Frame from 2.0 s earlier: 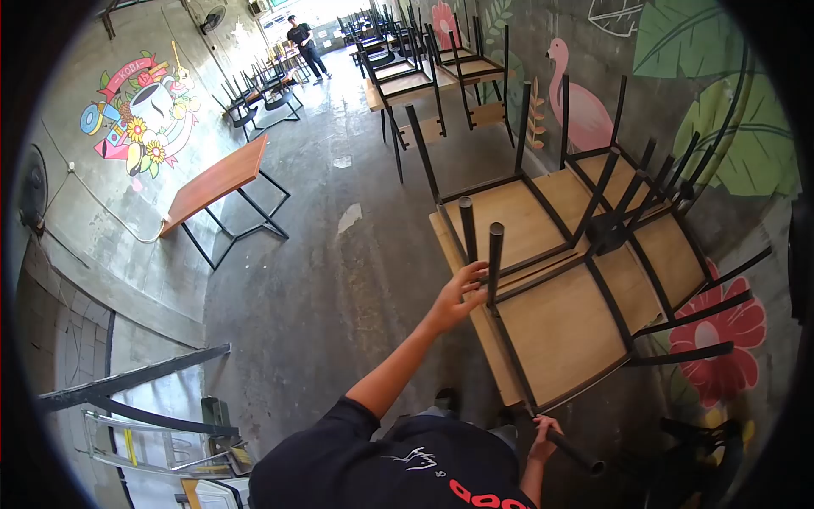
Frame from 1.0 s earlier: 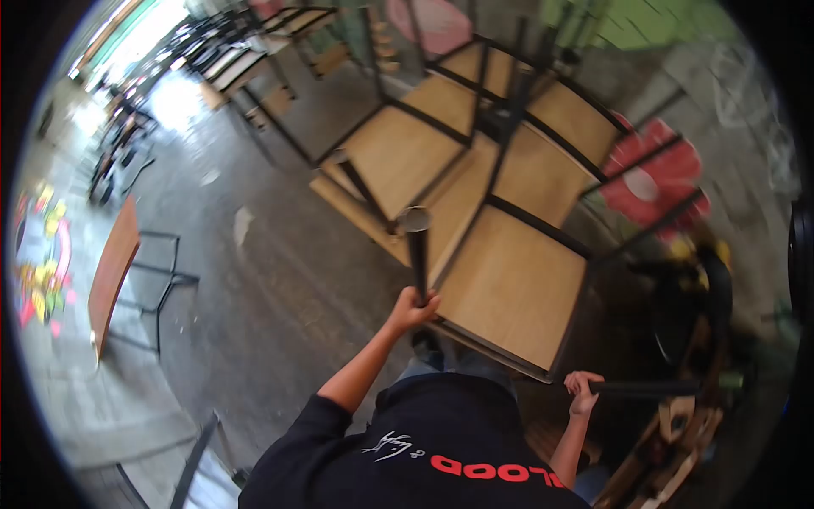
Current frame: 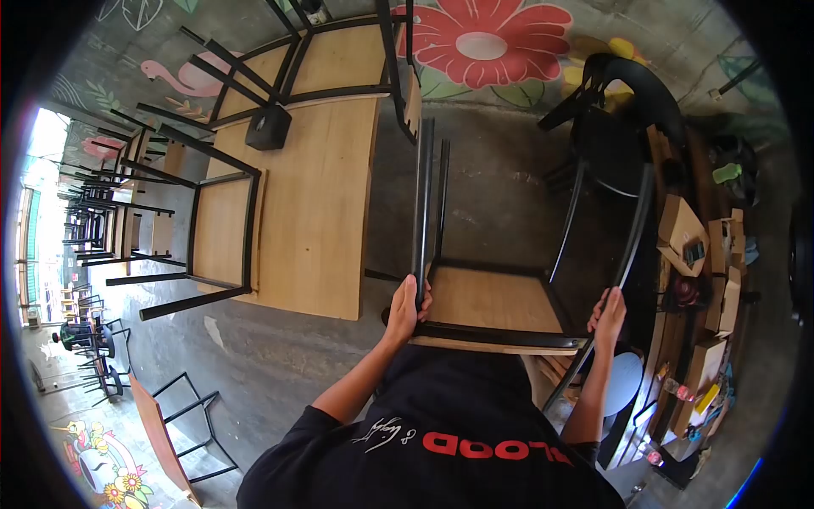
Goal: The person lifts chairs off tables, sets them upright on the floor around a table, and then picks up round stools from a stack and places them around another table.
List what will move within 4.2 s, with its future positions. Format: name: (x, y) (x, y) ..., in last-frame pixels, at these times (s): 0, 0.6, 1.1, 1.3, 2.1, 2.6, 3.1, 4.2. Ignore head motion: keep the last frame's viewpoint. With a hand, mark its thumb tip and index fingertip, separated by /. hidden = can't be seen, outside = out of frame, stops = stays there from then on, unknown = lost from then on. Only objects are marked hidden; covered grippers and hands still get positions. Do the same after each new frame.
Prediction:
wooden chair with black metal frame: (493, 305) (478, 313) (466, 299) (460, 296) (458, 276) (454, 251) (453, 240) (443, 206)
left hand: (409, 276)/(426, 292) (420, 263)/(425, 285) (413, 256)/(417, 278) (409, 248)/(415, 266) (376, 186)/(376, 176) (374, 185)/(372, 179) (372, 185)/(365, 182) (478, 293)/(473, 290)
right hand: (619, 288)/(604, 298) (540, 265)/(538, 282) (514, 245)/(516, 263) (512, 243)/(515, 260) (511, 210)/(515, 222) (506, 196)/(507, 200) (501, 188)/(503, 189) (529, 172)/(544, 157)

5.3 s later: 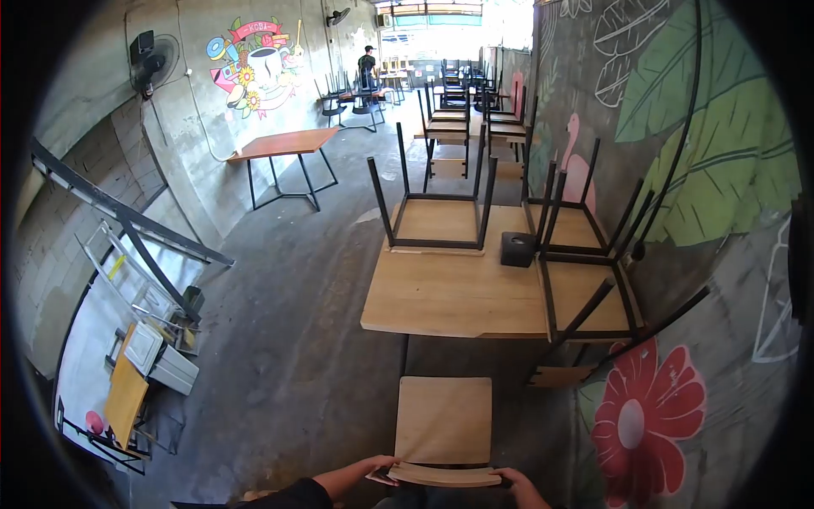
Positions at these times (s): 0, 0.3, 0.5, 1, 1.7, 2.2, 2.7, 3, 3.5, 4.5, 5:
wooden chair with black metal frame: (444, 420) (448, 418) (451, 417) (468, 382) (456, 358) (447, 360) (448, 364) (446, 361) (450, 363) (461, 357) (461, 357)
wooden chair with black metal frame: (585, 296) (585, 296) (585, 296) (585, 296) (585, 296) (585, 296) (585, 296) (585, 296) (585, 296) (584, 298) (600, 328)
left hand: (401, 464)/(400, 471) (402, 463)/(401, 468) (400, 462)/(399, 465) (419, 433)/(418, 436) (406, 349)/(407, 352) (403, 347)/(403, 351) (404, 344)/(404, 346) (406, 339)/(406, 342) (408, 333)/(414, 340) (419, 397)/(423, 398) (543, 304)/(541, 288)
right hand: (489, 472)/(490, 475) (488, 471)/(485, 474) (488, 468)/(485, 471) (512, 434)/(508, 439) (493, 362)/(489, 369) (489, 346)/(487, 353) (492, 350)/(490, 356) (494, 343)/(490, 350) (505, 339)/(496, 350) (563, 325)/(562, 332) (616, 382)/(613, 392)

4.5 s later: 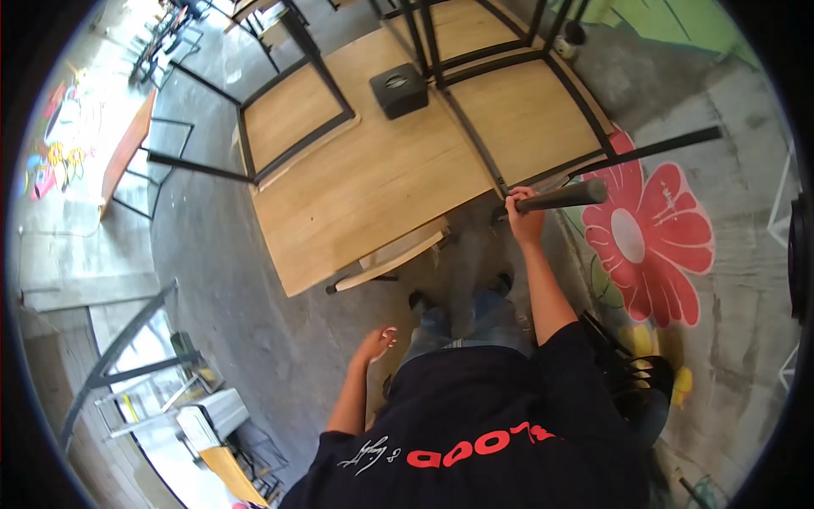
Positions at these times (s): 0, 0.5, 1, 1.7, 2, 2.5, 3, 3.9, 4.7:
wooden chair with black metal frame: (524, 121) (564, 159) (582, 248) (509, 355) (494, 348) (491, 325) (494, 315) (523, 299) (522, 295)
left hand: (391, 334)/(396, 330) (473, 195)/(458, 167) (507, 218)/(494, 236) (511, 286)/(497, 297) (513, 282)/(495, 291) (521, 263)/(502, 271) (534, 245)/(527, 255) (530, 257)/(527, 245) (457, 346)/(455, 343)
right hand: (513, 194)/(515, 200) (609, 248)/(607, 263) (620, 353)/(616, 364) (586, 421)/(567, 416) (564, 382)/(545, 388) (554, 343)/(538, 354) (567, 331)/(554, 341) (580, 350)/(585, 342) (583, 369)/(595, 344)

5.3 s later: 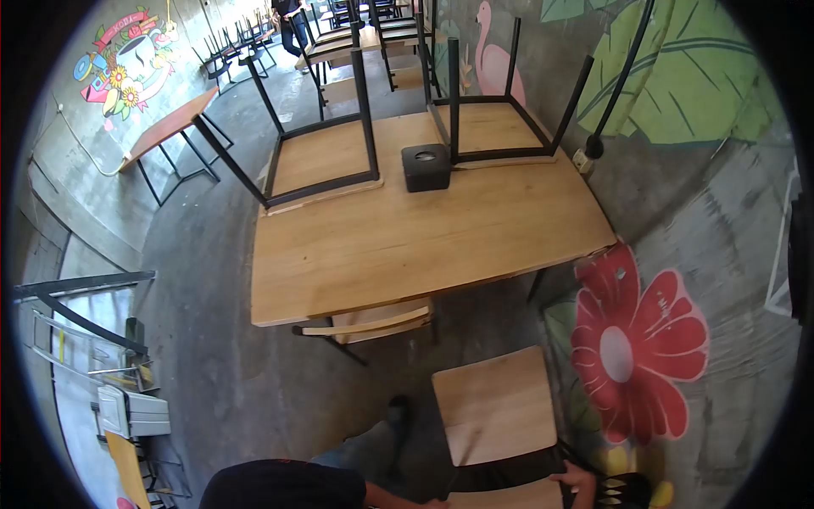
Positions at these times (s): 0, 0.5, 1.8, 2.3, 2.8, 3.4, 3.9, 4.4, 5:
wooden chair with black metal frame: (496, 405) (497, 408) (497, 389) (512, 351) (529, 324) (523, 324) (497, 330) (503, 317) (515, 307)
left hand: (455, 492)/(458, 506) (449, 492)/(452, 501) (458, 468)/(449, 473) (469, 431)/(466, 435) (490, 392)/(486, 397) (479, 389)/(480, 397) (440, 369)/(448, 373) (450, 343)/(455, 344) (457, 321)/(460, 322)
right hand: (547, 479)/(567, 460) (549, 469)/(563, 460) (563, 446)/(552, 448) (587, 406)/(576, 409) (599, 355)/(587, 362) (596, 348)/(583, 353) (568, 351)/(553, 360) (567, 320)/(553, 329) (566, 283)/(560, 287)

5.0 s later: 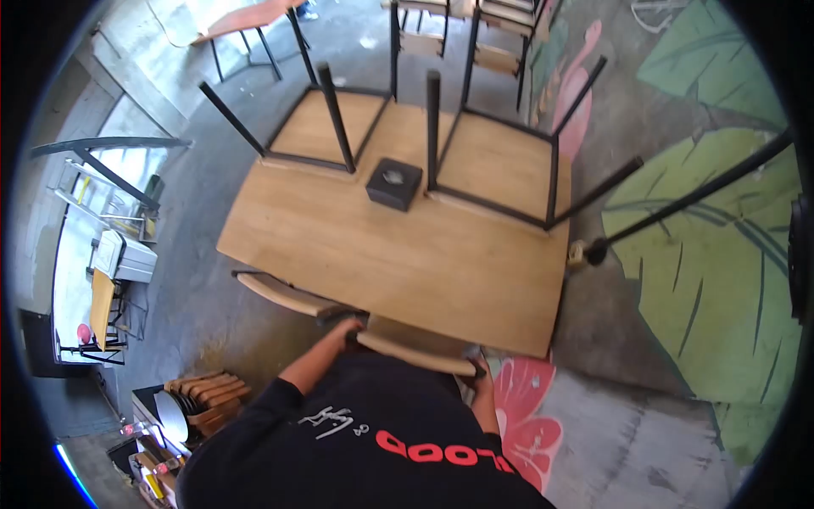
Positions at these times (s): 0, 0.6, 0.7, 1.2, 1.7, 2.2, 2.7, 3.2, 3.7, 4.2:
left hand: (361, 325)/(365, 326) (370, 322)/(375, 324) (371, 324)/(375, 326) (381, 327)/(382, 329) (380, 317)/(382, 318) (374, 325)/(375, 328) (281, 341)/(293, 336) (156, 340)/(158, 329) (141, 354)/(142, 347) (121, 305)/(121, 300)
right hand: (469, 357)/(463, 356) (474, 355)/(469, 352) (476, 354)/(469, 352) (487, 358)/(477, 358) (486, 349)/(477, 351) (487, 352)/(481, 350) (345, 362)/(344, 348) (196, 339)/(194, 330) (148, 215)/(149, 214) (209, 90)/(218, 83)

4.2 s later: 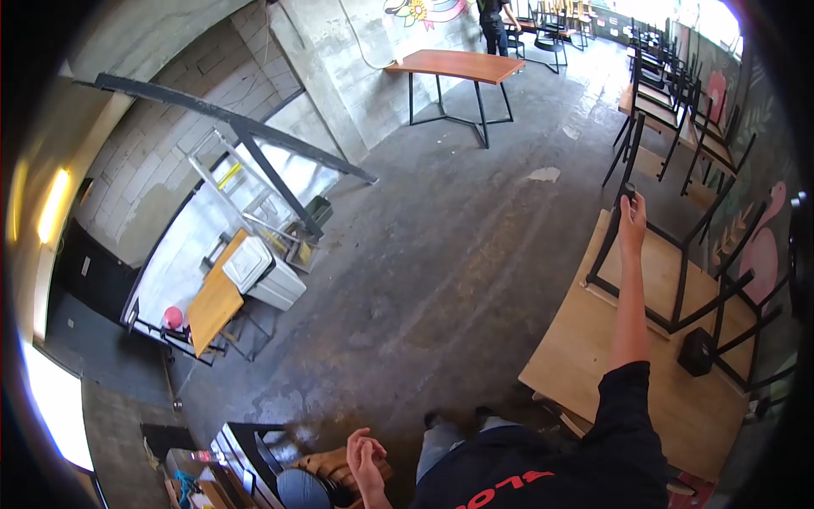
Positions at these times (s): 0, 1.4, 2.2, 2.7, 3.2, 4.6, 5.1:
wooden chair with black metal frame: (640, 274) (640, 274) (640, 274) (641, 269) (644, 265) (637, 177) (615, 170)
left hand: (369, 441)/(369, 431) (511, 174)/(517, 178) (571, 122)/(574, 127) (620, 147)/(635, 150) (622, 168)/(633, 173) (631, 129)/(628, 131) (637, 129)/(630, 132)
right hand: (623, 197)/(627, 192) (633, 173)/(621, 188) (609, 257)/(612, 260) (610, 256)/(613, 263) (602, 288)/(598, 281) (622, 153)/(619, 150) (638, 172)/(631, 175)

